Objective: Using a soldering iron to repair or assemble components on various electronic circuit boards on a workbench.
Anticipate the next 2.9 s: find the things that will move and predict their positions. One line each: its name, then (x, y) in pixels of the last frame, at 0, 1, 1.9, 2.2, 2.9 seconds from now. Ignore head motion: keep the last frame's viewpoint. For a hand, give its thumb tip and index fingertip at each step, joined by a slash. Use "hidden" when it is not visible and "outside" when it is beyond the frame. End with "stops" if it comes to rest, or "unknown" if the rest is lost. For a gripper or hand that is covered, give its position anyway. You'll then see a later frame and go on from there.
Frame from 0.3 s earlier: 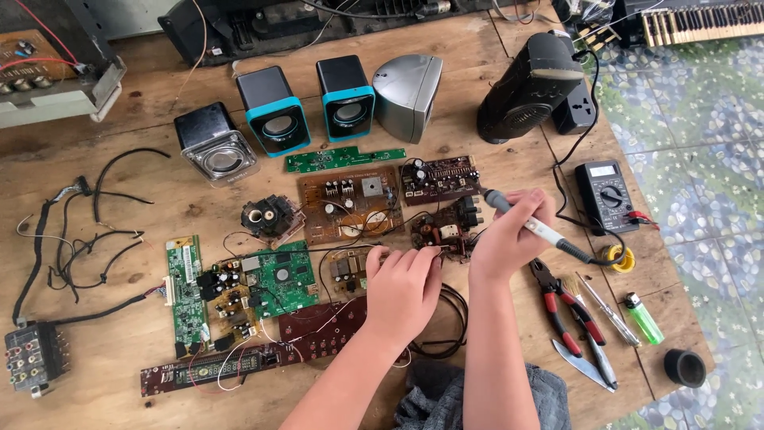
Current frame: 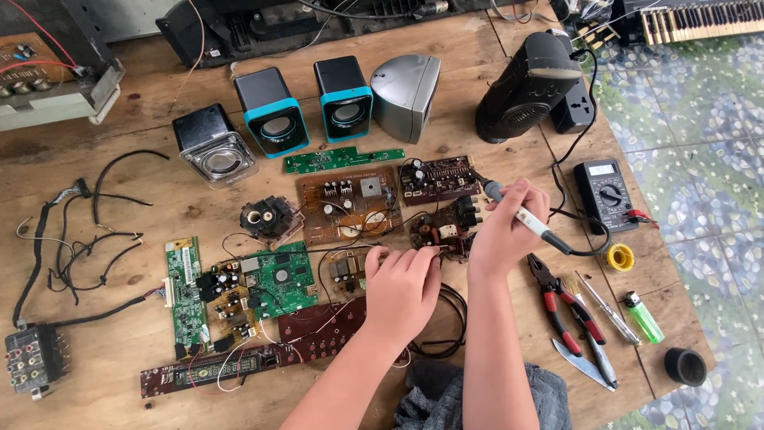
white and gray soldering iron: (526, 219) (512, 214) (512, 215) (508, 214) (506, 213)
right hand: (520, 182)/(492, 200) (504, 177)/(483, 199) (510, 179)/(484, 197) (505, 180)/(478, 196) (500, 177)/(475, 195)

